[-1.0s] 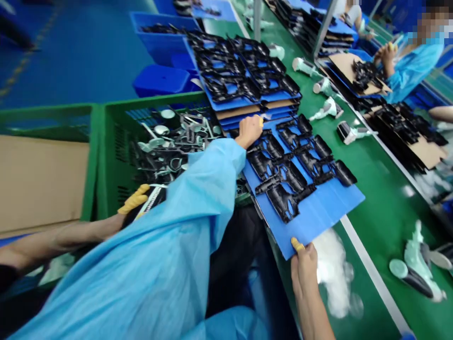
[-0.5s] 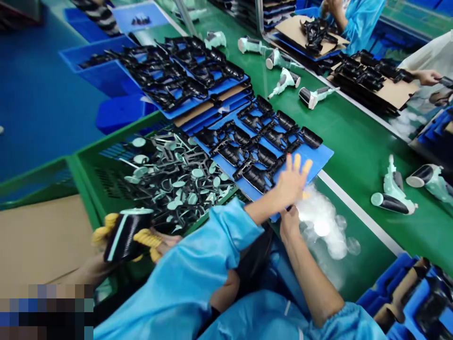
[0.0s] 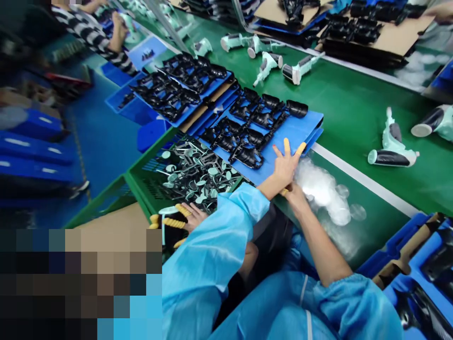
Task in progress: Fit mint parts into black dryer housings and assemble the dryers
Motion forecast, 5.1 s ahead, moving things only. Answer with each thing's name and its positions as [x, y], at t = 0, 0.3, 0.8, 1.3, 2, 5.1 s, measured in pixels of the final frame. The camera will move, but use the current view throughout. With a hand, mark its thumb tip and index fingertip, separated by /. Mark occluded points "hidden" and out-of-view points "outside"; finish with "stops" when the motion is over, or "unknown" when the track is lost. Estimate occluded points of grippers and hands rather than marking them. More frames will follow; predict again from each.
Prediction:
blue tray of black housings: [263, 137] [270, 137] [268, 142] [265, 142] [268, 157] [268, 157]
left hand: [291, 165]/[303, 144] [286, 167]/[297, 139] [290, 171]/[301, 147] [292, 175]/[304, 156] [302, 187]/[313, 175] [218, 163]/[218, 150]
right hand: [287, 185]/[287, 181] [298, 164]/[299, 155] [297, 181]/[294, 172] [310, 198]/[304, 185] [319, 201]/[314, 191] [322, 194]/[315, 186]

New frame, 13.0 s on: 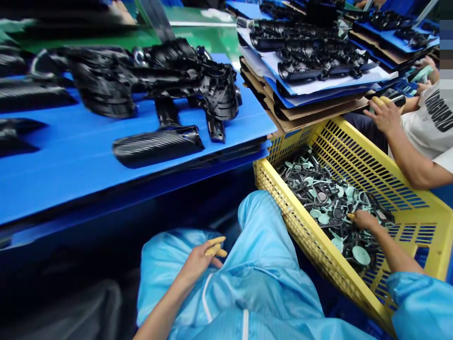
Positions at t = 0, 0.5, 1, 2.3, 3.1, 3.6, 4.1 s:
grey lever with mint round cap: hidden [385, 225] [173, 214] [125, 230] [193, 217] [173, 219] [184, 217]
black ribbed housing half: hidden hidden hidden [302, 59] [208, 231] [187, 238] [203, 235]
left hand: [224, 241]/[225, 238] [250, 236]/[257, 228] [172, 245]/[217, 224] [110, 277]/[165, 243] [198, 247]/[226, 229] [206, 276]/[212, 257] [228, 291]/[213, 265]

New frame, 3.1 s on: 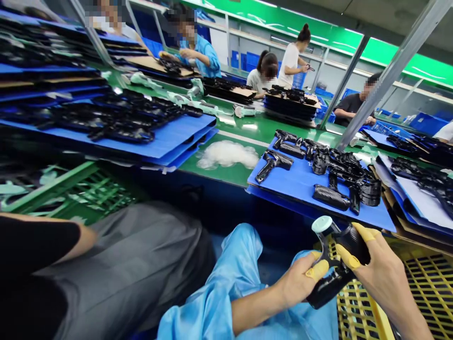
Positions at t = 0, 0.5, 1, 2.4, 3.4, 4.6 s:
grey lever with mint round cap: [326, 241] [324, 235] [324, 237] [312, 232] [283, 177] [324, 233]
black ribbed housing half: [345, 260] [334, 253] [332, 258] [324, 252] [295, 188] [317, 247]
black ribbed housing half: [331, 195] [331, 195] [331, 195] [331, 195] hidden [334, 256]
left hand: [331, 264]/[333, 267] [337, 288]/[326, 278] [333, 316]/[321, 285] [306, 274]/[299, 247] [295, 214]/[288, 201] [326, 258]/[336, 275]
right hand: [341, 246]/[348, 224] [328, 245]/[338, 221] [326, 247]/[335, 224] [335, 223]/[333, 218] unknown

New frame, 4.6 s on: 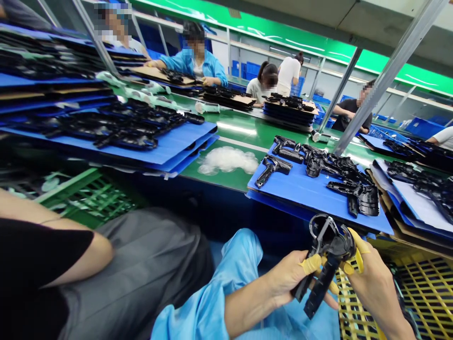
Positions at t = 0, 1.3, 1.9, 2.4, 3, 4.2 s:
grey lever with mint round cap: [322, 236] [329, 241] [327, 244] [328, 245] [326, 247] [314, 276]
black ribbed housing half: [315, 250] [318, 262] [316, 266] [317, 267] [315, 266] [321, 286]
black ribbed housing half: [333, 260] [328, 267] [325, 270] [324, 271] [325, 271] [333, 301]
left hand: [324, 260]/[335, 278] [328, 264]/[328, 283] [322, 259]/[324, 284] [325, 263]/[325, 283] [322, 285]/[322, 294] [316, 313]/[305, 319]
right hand: [345, 256]/[347, 229] [337, 262]/[339, 236] [335, 266]/[337, 252] [333, 262]/[333, 257] [333, 271]/[336, 240] [324, 336]/[331, 266]

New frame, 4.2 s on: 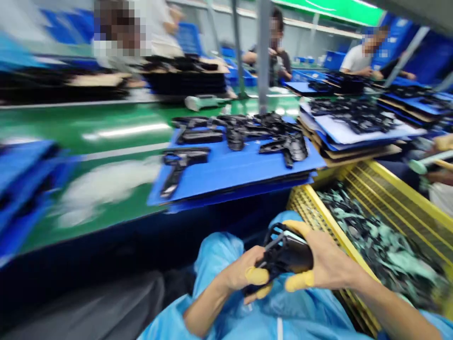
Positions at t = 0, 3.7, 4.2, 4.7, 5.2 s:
grey lever with mint round cap: [273, 246] [255, 255] [156, 290] [123, 314] [129, 304]
black ribbed housing half: [280, 250] [246, 269] [155, 335] outside outside
black ribbed housing half: [290, 257] [257, 267] [172, 324] outside [150, 330]
mint dryer body: hidden [233, 309] outside outside outside
left hand: [276, 280]/[278, 283] [237, 313]/[259, 262] [159, 334]/[156, 269] outside/[133, 291] outside/[137, 283]
right hand: [289, 290]/[285, 227] [251, 308]/[231, 236] [106, 235]/[101, 227] [98, 226]/[112, 219] [113, 224]/[122, 220]

